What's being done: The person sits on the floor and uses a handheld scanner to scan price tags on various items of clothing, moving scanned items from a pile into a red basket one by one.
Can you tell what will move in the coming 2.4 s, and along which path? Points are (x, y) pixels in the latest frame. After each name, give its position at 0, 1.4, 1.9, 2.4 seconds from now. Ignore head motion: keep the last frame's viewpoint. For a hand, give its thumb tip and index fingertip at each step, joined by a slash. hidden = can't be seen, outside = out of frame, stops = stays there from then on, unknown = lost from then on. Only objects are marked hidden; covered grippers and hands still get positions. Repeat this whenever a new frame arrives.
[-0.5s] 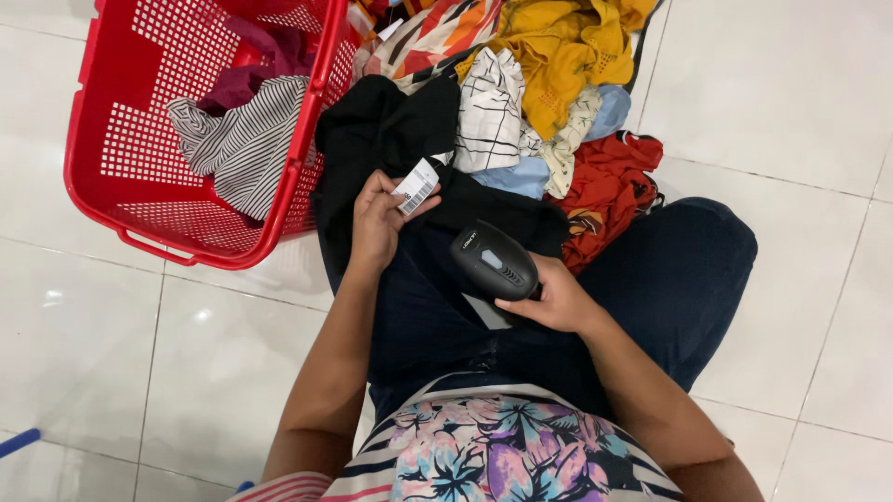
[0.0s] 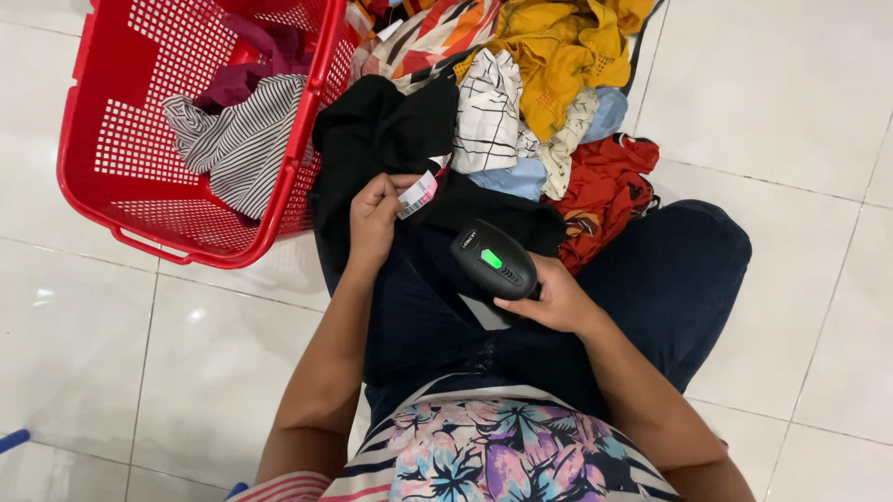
black garment with price tag: (395, 160) (305, 157) (233, 149) (286, 148)
black handheld barcode scanner: (495, 261) (534, 222) stops
left hand: (403, 213)/(396, 220) (242, 169)/(194, 150) (144, 194)/(120, 197) (276, 172)/(259, 140)
right hand: (498, 308)/(493, 279) (519, 271)/(525, 262) (515, 270)/(517, 260) (518, 267)/(525, 261)

